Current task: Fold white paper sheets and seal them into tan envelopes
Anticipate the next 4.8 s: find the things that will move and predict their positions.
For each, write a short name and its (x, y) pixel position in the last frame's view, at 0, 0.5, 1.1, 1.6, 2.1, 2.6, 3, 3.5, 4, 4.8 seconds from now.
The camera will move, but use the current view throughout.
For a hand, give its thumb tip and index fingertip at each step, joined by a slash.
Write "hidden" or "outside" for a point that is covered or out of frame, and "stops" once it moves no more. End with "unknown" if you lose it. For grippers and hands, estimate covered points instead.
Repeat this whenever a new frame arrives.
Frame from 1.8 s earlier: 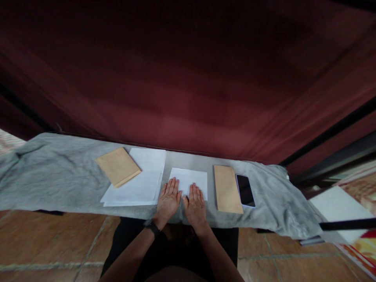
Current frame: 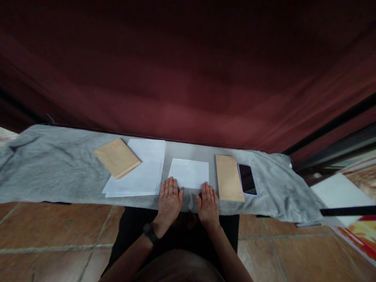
left hand: (181, 192)/(177, 180) (184, 186)/(186, 174) (188, 172)/(189, 163) (183, 169)/(180, 160) (183, 168)/(178, 159) (187, 172)/(184, 162) (181, 182)/(177, 171) (171, 174)/(169, 167) (185, 188)/(186, 176) (187, 196)/(187, 183)
right hand: (199, 197)/(204, 185) (190, 187)/(193, 176) (191, 171)/(192, 164) (198, 170)/(205, 163) (200, 170)/(206, 163) (196, 179)/(202, 170) (198, 181)/(205, 171) (199, 182)/(207, 172) (192, 188)/(194, 178) (198, 189)/(204, 177)

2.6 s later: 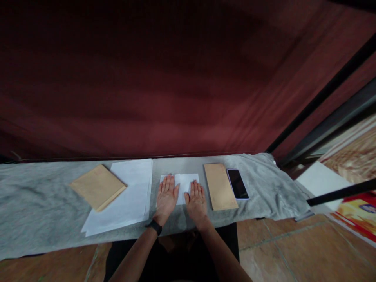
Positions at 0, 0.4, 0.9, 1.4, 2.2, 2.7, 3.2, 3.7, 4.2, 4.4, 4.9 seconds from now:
left hand: (177, 188)/(173, 178) (172, 201)/(167, 189) (160, 194)/(158, 186) (177, 207)/(176, 193) (180, 215)/(178, 200) (174, 214)/(175, 200) (182, 197)/(181, 185) (177, 189)/(180, 178) (173, 187)/(169, 177) (172, 188)/(167, 178) (176, 207)/(175, 193)
right hand: (188, 194)/(193, 183) (189, 196)/(195, 184) (191, 196)/(197, 184) (184, 205)/(185, 193) (190, 204)/(195, 191) (183, 212)/(185, 198) (187, 211)/(189, 197) (180, 188)/(179, 179) (186, 184)/(192, 174) (189, 184)/(194, 175) (184, 203)/(186, 190)

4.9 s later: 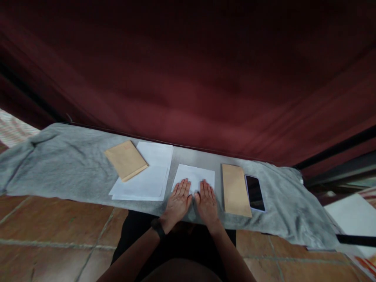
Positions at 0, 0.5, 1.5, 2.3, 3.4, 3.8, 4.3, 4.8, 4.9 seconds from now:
folded white paper sheet: (194, 180) (194, 180) (194, 180) (194, 180) (194, 180) (194, 181) (204, 167) (197, 183) (197, 183)
left hand: (189, 197)/(190, 184) (193, 203)/(197, 191) (199, 215)/(201, 198) (199, 216)/(201, 198) (180, 186)/(177, 176) (182, 181)/(179, 181) (184, 178)/(182, 174) (180, 186)/(177, 170) (179, 185)/(178, 169)
right hand: (197, 195)/(201, 183) (202, 198)/(208, 186) (203, 187)/(203, 177) (198, 176)/(201, 167) (201, 195)/(208, 183) (201, 196)/(206, 184) (210, 178)/(203, 171) (213, 194)/(217, 187) (212, 196)/(217, 187)

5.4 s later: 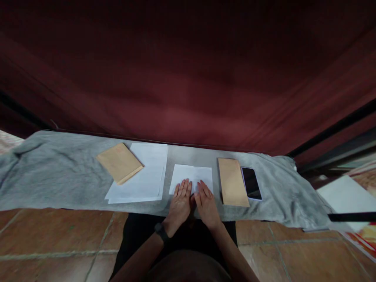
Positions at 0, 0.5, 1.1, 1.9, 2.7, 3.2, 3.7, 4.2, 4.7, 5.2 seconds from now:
left hand: (189, 195)/(191, 183) (188, 202)/(183, 186) (193, 191)/(194, 179) (189, 179)/(191, 169) (186, 177)/(183, 167) (183, 183)/(179, 171) (187, 197)/(191, 183) (183, 201)/(181, 186) (189, 197)/(190, 182) (189, 191)/(188, 179)
right hand: (198, 196)/(198, 185) (196, 198)/(202, 185) (200, 197)/(203, 186) (194, 177)/(193, 170) (198, 177)/(203, 168) (202, 180)/(207, 170) (192, 196)/(193, 184) (197, 200)/(204, 185) (199, 198)/(200, 184) (199, 193)/(202, 182)

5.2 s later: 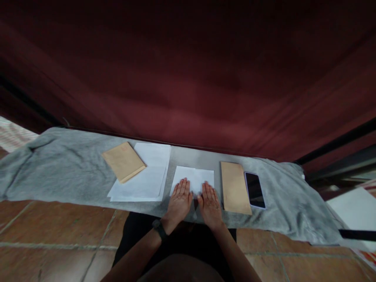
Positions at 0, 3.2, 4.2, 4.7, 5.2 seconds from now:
left hand: (190, 194)/(189, 181) (191, 180)/(192, 170) (187, 186)/(181, 174) (199, 204)/(196, 187) (194, 210)/(193, 192)
right hand: (200, 197)/(203, 185) (204, 204)/(199, 190) (198, 182)/(199, 172) (198, 181)/(201, 171) (197, 184)/(199, 174)

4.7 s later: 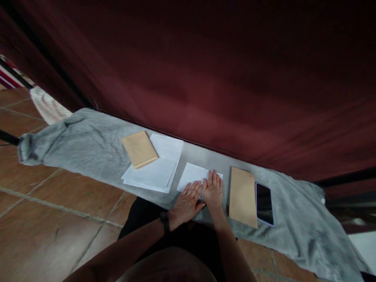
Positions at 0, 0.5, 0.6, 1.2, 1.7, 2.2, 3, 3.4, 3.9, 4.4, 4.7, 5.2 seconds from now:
left hand: (204, 204)/(203, 187) (198, 209)/(199, 191) (198, 209)/(199, 192) (196, 207)/(194, 188) (209, 185)/(207, 173) (201, 181)/(204, 170) (197, 179)/(193, 166) (199, 192)/(200, 179) (198, 199)/(202, 186) (195, 197)/(189, 180) (189, 189)/(186, 177) (187, 178)/(187, 176)
right hand: (206, 181)/(210, 172) (204, 184)/(208, 174) (201, 188)/(202, 178) (203, 197)/(203, 188) (204, 196)/(207, 185) (204, 181)/(205, 173) (207, 182)/(216, 174) (208, 183)/(216, 175) (201, 197)/(207, 185) (204, 199)/(213, 187) stops

